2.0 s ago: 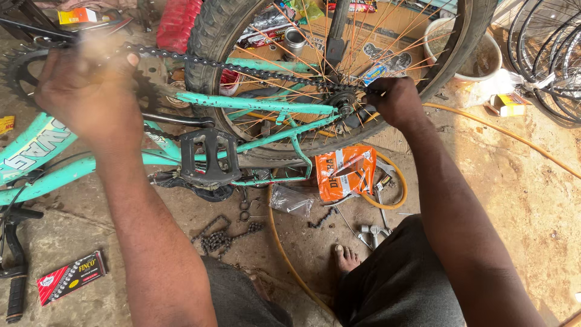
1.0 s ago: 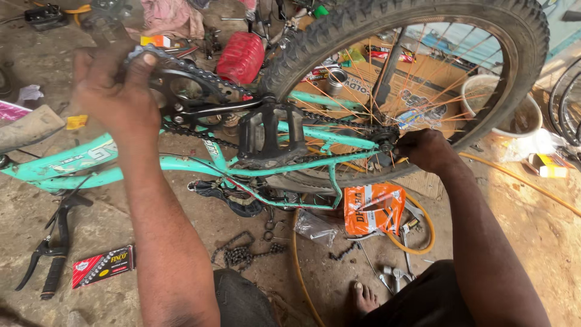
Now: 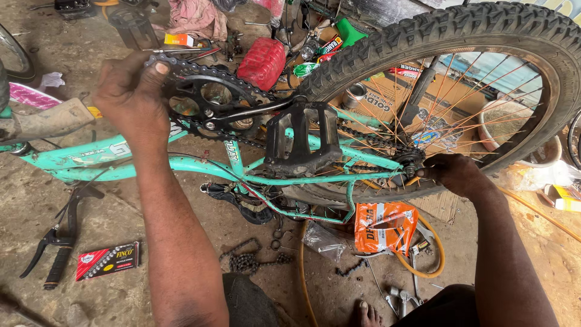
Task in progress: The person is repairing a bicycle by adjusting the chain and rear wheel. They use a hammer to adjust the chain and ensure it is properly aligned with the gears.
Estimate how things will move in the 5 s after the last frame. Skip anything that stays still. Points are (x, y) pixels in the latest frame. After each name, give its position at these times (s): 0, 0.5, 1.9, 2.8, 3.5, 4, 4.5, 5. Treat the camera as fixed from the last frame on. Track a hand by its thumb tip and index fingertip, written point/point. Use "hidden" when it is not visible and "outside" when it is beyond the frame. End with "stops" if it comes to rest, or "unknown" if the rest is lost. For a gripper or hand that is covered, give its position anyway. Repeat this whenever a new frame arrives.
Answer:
teal bicycle: (309, 156) (293, 146) (321, 143) (321, 140) (316, 142) (320, 140) (319, 139) (324, 143)
black bicycle drive chain: (254, 90) (280, 97) (316, 114) stops
black pedal and crank: (302, 138) (302, 138) (122, 49) (240, 78) (236, 83) (227, 72) (178, 58) (261, 100)
left hand: (168, 64)/(152, 51) (160, 107)/(153, 105) (152, 69)/(160, 45) (278, 95)/(284, 79) (279, 91)/(278, 77) (269, 86)/(273, 71) (239, 78)/(232, 48) (303, 109)/(306, 95)
right hand: (418, 174)/(428, 167) (422, 165)/(427, 161) (424, 121)/(419, 112) (413, 169)/(415, 167) (387, 168)/(381, 172) (384, 168)/(381, 168) (388, 168)/(382, 169) (391, 168)/(383, 168)

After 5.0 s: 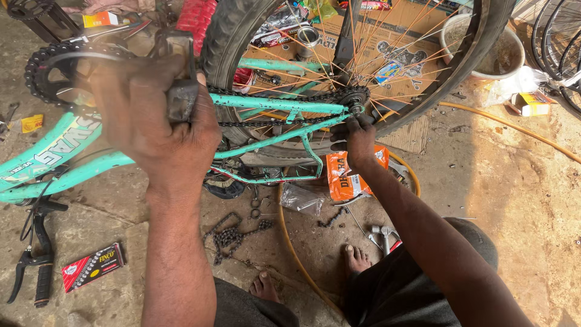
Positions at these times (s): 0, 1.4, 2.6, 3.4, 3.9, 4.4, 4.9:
teal bicycle: (259, 109) (246, 111) (241, 120) (233, 116) (239, 124) (227, 120) (230, 118)
black pedal and crank: (174, 77) (20, 54) (192, 181) outside (193, 104) (180, 183) (102, 194)
left hand: (192, 80)/(178, 65) (10, 46)/outside (199, 181)/(180, 169) outside (185, 123)/(154, 106) (173, 175)/(161, 160) (113, 189)/(83, 178)
right hand: (348, 118)/(341, 120) (367, 109)/(369, 102) (347, 93)/(341, 87) (339, 114)/(349, 114) (338, 118)/(348, 118) (337, 120)/(343, 119) (334, 122)/(343, 121)

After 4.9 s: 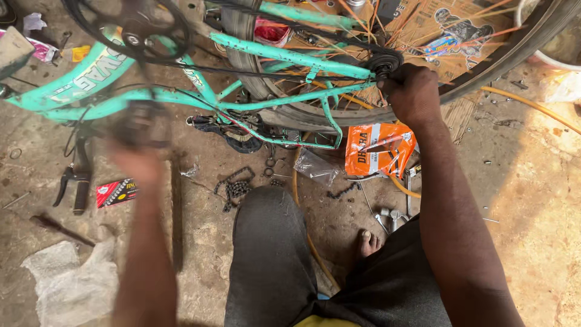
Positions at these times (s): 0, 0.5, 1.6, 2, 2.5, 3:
teal bicycle: (268, 64) (268, 78) (290, 70) (299, 67) (313, 73) (279, 65)
silver ring spanner: hidden hidden (443, 222) (443, 222) (443, 222) (446, 200)
left hand: (151, 122)/(125, 108) (169, 54)/(129, 36) unknown
right hand: (378, 82)/(389, 81) (375, 81)/(385, 80) (410, 123)/(413, 113) (374, 169)/(389, 154) (402, 177)/(413, 163) (437, 200)/(446, 203)

